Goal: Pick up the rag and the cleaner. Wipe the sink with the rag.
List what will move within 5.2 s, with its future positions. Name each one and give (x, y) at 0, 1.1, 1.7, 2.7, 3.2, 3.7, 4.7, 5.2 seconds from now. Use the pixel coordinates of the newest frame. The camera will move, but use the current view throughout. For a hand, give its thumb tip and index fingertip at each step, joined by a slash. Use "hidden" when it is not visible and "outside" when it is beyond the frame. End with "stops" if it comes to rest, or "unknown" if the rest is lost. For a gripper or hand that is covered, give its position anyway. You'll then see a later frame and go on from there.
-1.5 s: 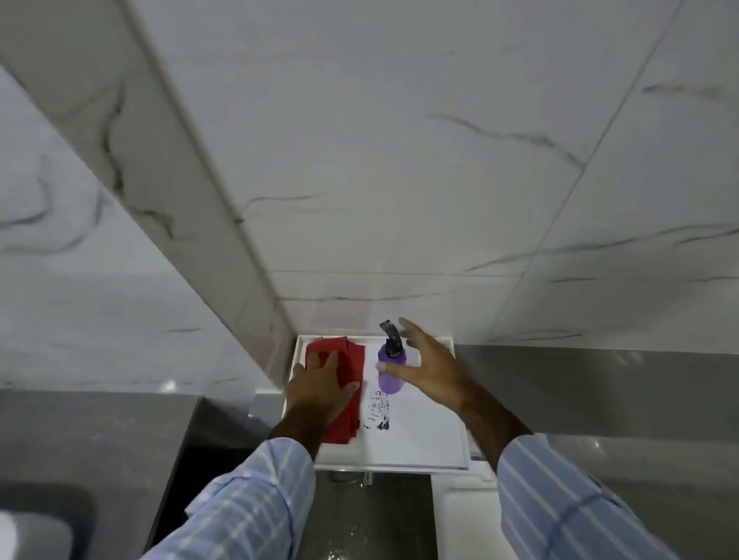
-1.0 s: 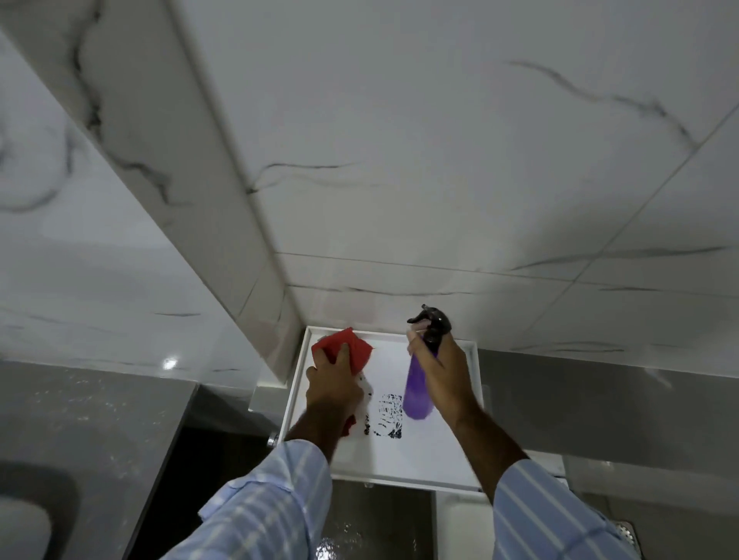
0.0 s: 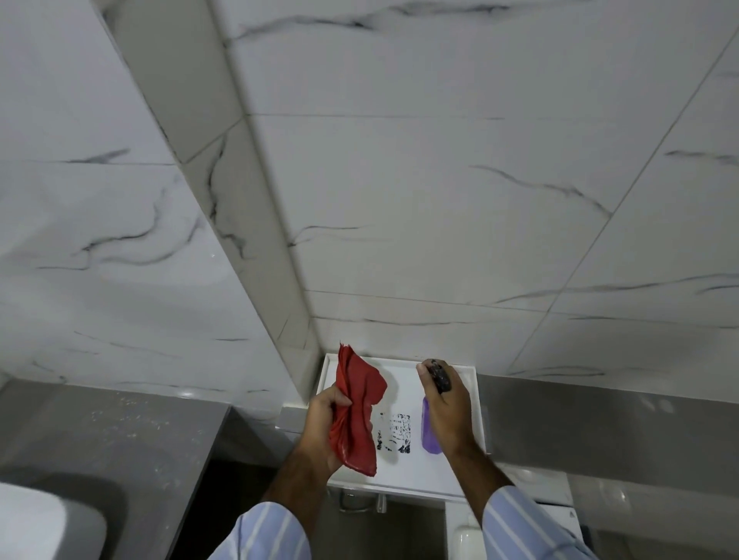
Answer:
red rag: (356, 411) (359, 376) (354, 375) (330, 409) (300, 431) (86, 440) (58, 431) (63, 457)
purple spray bottle: (434, 411) (440, 423) (435, 413) (406, 382) (408, 379) (408, 379) hidden hidden
left hand: (353, 410)/(366, 399) (342, 347)/(375, 345) (338, 348)/(372, 345) (321, 383)/(346, 382) (297, 428)/(329, 415) (67, 477)/(88, 454) outside outside
right hand: (420, 370)/(419, 369) (370, 406)/(389, 398) (358, 387)/(384, 386) (386, 363)/(396, 351) (349, 417)/(335, 440) (115, 390)/(124, 386) (109, 422)/(97, 417) (45, 486)/(31, 467)

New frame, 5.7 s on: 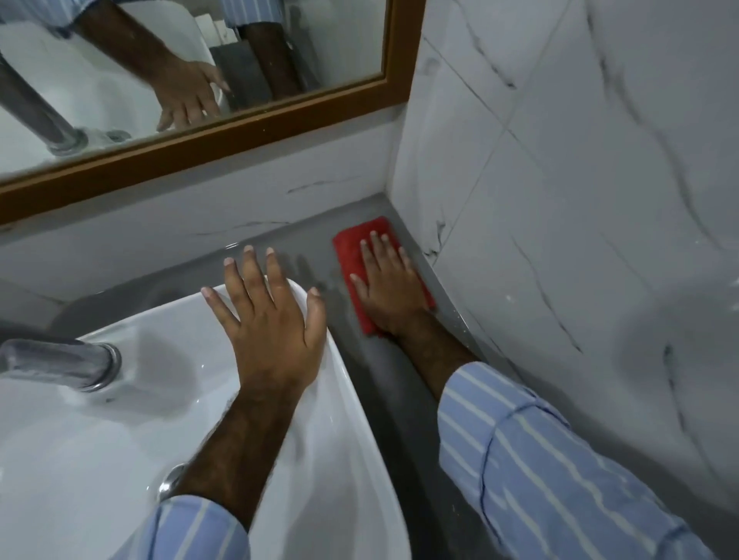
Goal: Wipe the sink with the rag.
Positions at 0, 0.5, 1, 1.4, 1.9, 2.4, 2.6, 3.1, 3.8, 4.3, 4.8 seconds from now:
red rag: (381, 275) (434, 352) (486, 429) (466, 407) (468, 409) (482, 455) (474, 556) (432, 478) (459, 554) outside outside
left hand: (311, 287)/(268, 252) (308, 289)/(263, 254) (307, 292)/(262, 258) (309, 296)/(264, 262) (413, 479)/(348, 407) outside/(344, 494) outside/(284, 529) outside outside outside outside
right hand: (356, 276)/(369, 242) (407, 352)/(420, 313) (455, 428)/(473, 381) (438, 408)/(454, 362) (439, 400)/(452, 355) (447, 436)/(471, 391) (432, 536)/(454, 473) (379, 472)/(380, 416) (419, 530)/(457, 478) outside/(443, 541) outside

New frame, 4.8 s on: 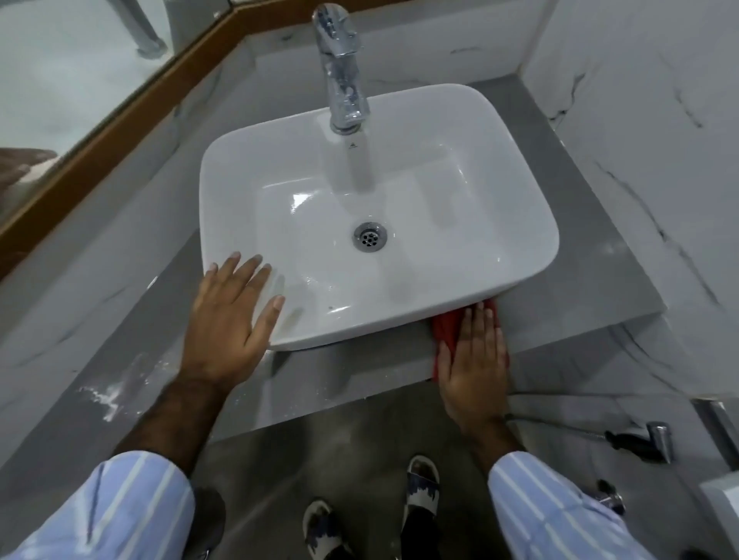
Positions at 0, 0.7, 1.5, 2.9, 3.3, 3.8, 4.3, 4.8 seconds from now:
red rag: (468, 337) (327, 385) (236, 355) (157, 367) (140, 392) (124, 437) (153, 407) (235, 397)
left hand: (277, 294)/(266, 270) (249, 292)/(223, 252) outside outside outside outside outside outside
right hand: (448, 345)/(479, 315) (300, 396)/(314, 353) (203, 356)/(216, 313) (109, 366)/(133, 320) (97, 405)/(100, 356) (86, 458)/(81, 408) (117, 403)/(149, 356) (209, 387)/(239, 347)

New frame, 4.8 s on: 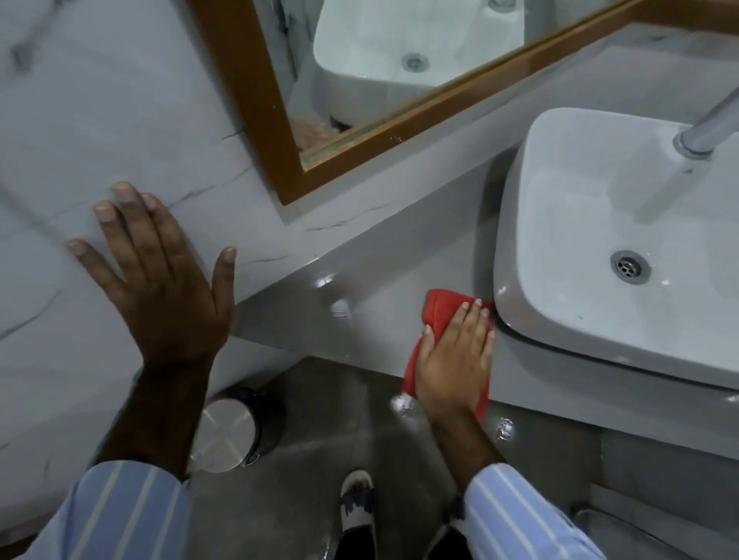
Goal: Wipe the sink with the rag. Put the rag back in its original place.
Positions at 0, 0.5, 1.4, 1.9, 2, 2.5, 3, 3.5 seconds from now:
red rag: (450, 352) (338, 349) (399, 347) (426, 361) (455, 370) outside outside outside
left hand: (222, 249)/(138, 202) (217, 255)/(135, 204) (357, 325)/(335, 303) (397, 348)/(392, 345) (425, 358)/(419, 348) outside outside outside
right hand: (431, 330)/(472, 309) (311, 369)/(300, 321) (439, 333)/(456, 321) (481, 379)/(485, 376) (511, 392)/(518, 385) outside outside outside

